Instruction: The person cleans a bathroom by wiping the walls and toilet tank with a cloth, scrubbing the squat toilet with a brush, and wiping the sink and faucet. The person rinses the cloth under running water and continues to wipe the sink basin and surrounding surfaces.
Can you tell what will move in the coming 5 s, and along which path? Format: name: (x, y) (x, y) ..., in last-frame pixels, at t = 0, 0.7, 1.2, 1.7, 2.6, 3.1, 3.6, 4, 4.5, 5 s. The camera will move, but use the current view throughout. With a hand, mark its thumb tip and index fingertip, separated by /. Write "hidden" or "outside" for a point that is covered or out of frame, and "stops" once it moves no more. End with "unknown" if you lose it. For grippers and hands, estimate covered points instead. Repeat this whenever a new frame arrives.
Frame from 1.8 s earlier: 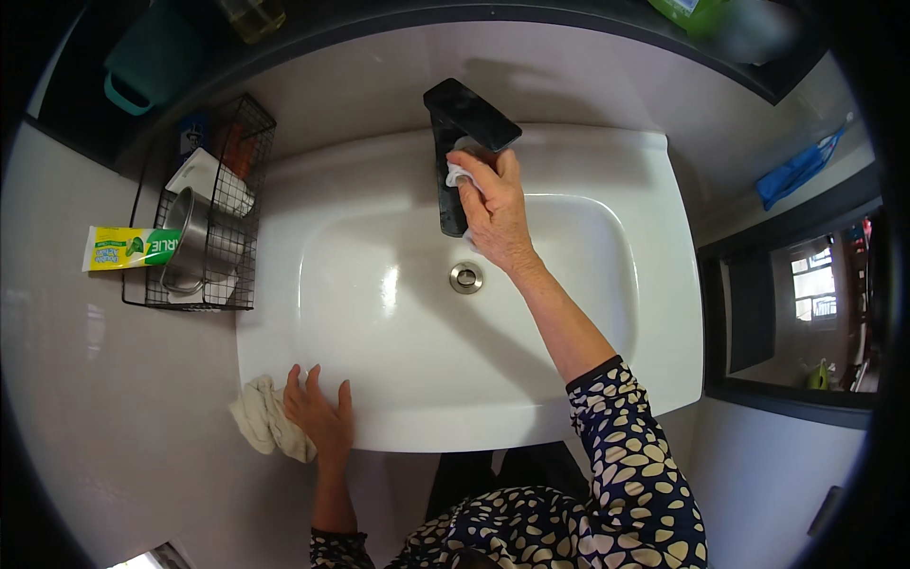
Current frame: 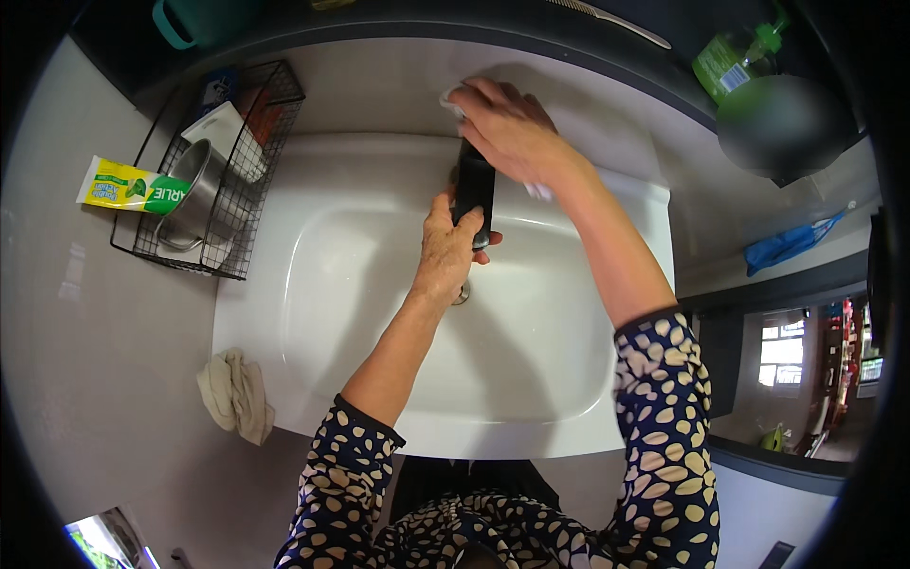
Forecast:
small white cloth: (532, 185) (535, 176) (479, 211) (460, 213) (502, 183) (448, 227) (419, 192) (335, 196) (356, 129) (353, 170)
black faucet lever: (492, 119) (507, 129) (502, 139) stops
left hand: (486, 208)/(472, 192) (485, 207)/(473, 190) (477, 204)/(473, 191) (422, 185)/(469, 183) (417, 216)/(432, 215) (428, 246)/(440, 252) (388, 262)/(398, 265) (364, 278)/(374, 278) (326, 276)/(342, 276) (324, 273)/(346, 274)
right hand: (481, 131)/(472, 108) (478, 117)/(476, 104) (497, 198)/(495, 170) (475, 246)/(467, 212) (485, 198)/(504, 169) (465, 238)/(457, 212) (437, 192)/(435, 172) (365, 212)/(348, 188) (337, 179)/(340, 147) (349, 179)/(350, 169)

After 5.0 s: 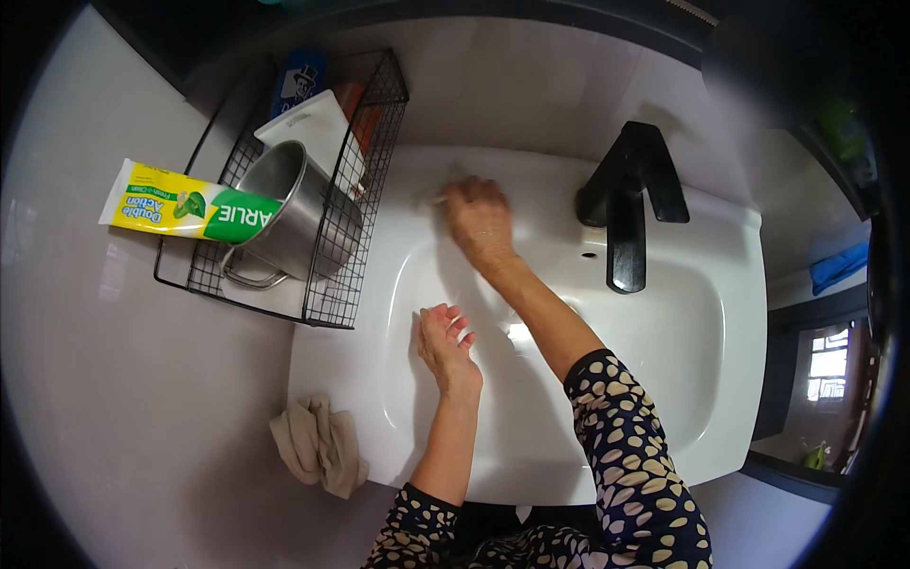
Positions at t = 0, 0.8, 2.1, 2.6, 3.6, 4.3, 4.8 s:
small white cloth: (452, 191) (500, 22) (632, 92) (783, 153) (740, 141) (716, 197) (687, 192)
left hand: (423, 309)/(445, 308) (449, 298)/(469, 303) (461, 302)/(473, 310) (472, 301)/(483, 312) (497, 310)/(503, 314) (493, 310)/(495, 316) (507, 311)/(506, 316)
right hand: (447, 200)/(448, 188) (430, 62)/(411, 35) (654, 87)/(653, 64) (785, 149)/(803, 159) (746, 157)/(760, 137) (720, 202)/(735, 190) (652, 202)/(667, 181)

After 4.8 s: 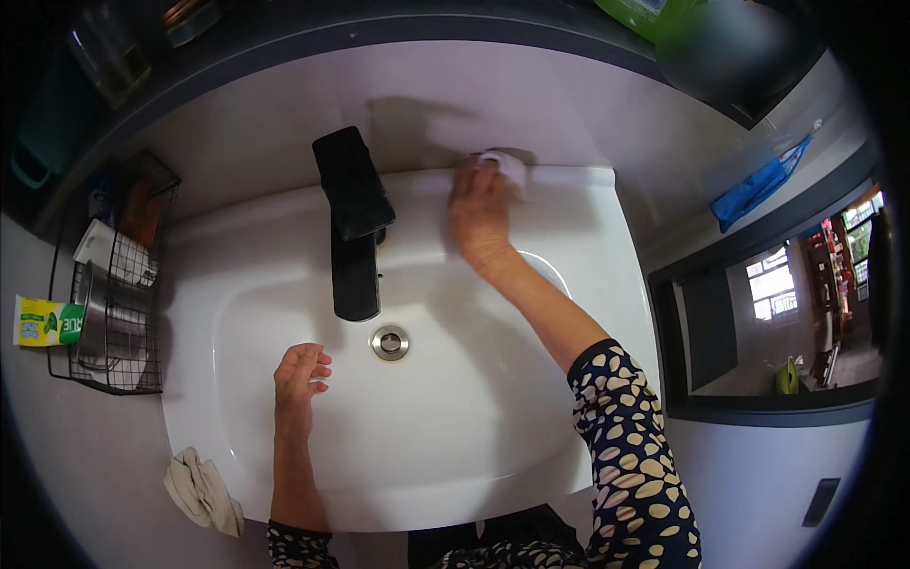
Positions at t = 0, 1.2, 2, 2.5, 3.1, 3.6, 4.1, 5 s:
small white cloth: (503, 171) (462, 157) (484, 144) (447, 233) (302, 234) (217, 306) (199, 416) (324, 449)
left hand: (311, 349)/(321, 352) (312, 347)/(322, 350) (321, 346)/(329, 350) (325, 347)/(332, 349) (248, 354)/(275, 347) (273, 356)/(293, 351) (290, 363)/(305, 357) (203, 383)/(217, 383)
right hand: (463, 194)/(474, 166) (469, 166)/(452, 151) (493, 168)/(487, 162) (463, 259)/(450, 248) (303, 258)/(301, 226) (207, 299)/(206, 271) (225, 411)/(202, 405) (342, 491)/(327, 453)

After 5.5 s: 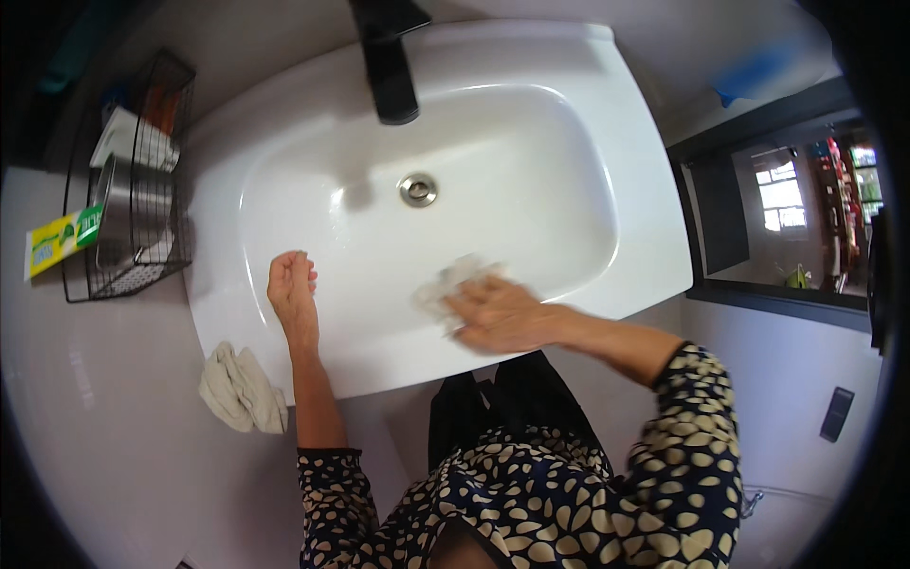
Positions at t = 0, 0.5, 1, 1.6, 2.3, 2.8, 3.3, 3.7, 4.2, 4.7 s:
small white cloth: (452, 283) (521, 218) (506, 156) (420, 287) (403, 225) (411, 181) (401, 173) (392, 191) (408, 184) (395, 205)
black faucet lever: (390, 16) (390, 16) (390, 16) (390, 16) (377, 5) (370, 7) stops
left hand: (301, 255)/(306, 257) (308, 261)/(311, 267) (309, 261)/(309, 268) (382, 250)/(381, 244) (373, 219)/(393, 206) (392, 185)/(394, 171) (354, 190)/(368, 195) (368, 187)/(392, 183) (381, 161)/(398, 170) (366, 219)/(371, 224)
right hand: (460, 335)/(453, 305) (550, 223)/(552, 220) (539, 170)/(533, 167) (434, 280)/(444, 270) outside/(395, 15) (421, 167)/(418, 160) (423, 145)/(408, 139) (382, 212)/(379, 211) (404, 161)/(409, 161) (425, 180)/(437, 165)

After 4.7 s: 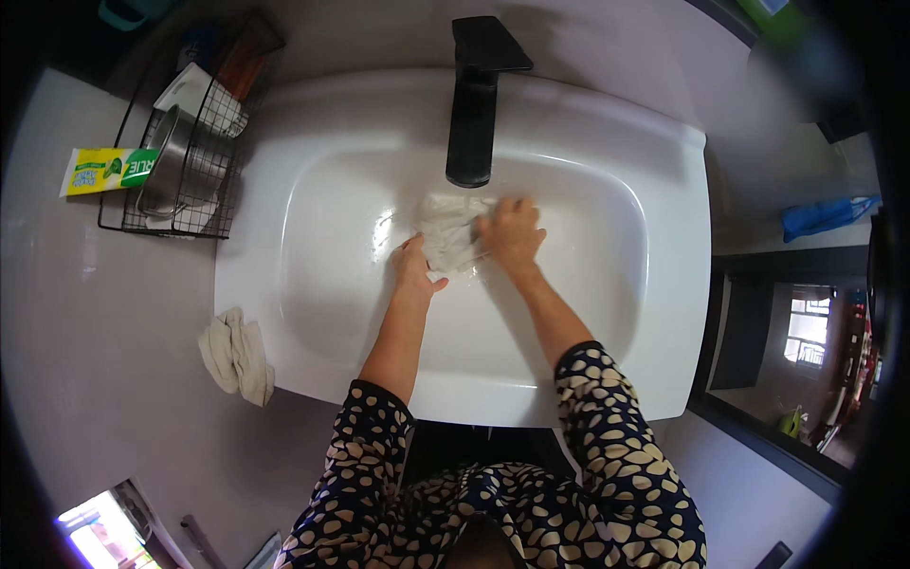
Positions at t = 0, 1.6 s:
small white cloth: (452, 232) (445, 208)
left hand: (420, 234)/(423, 239) (444, 212)/(460, 211)
right hand: (489, 220)/(506, 209) (441, 203)/(450, 211)

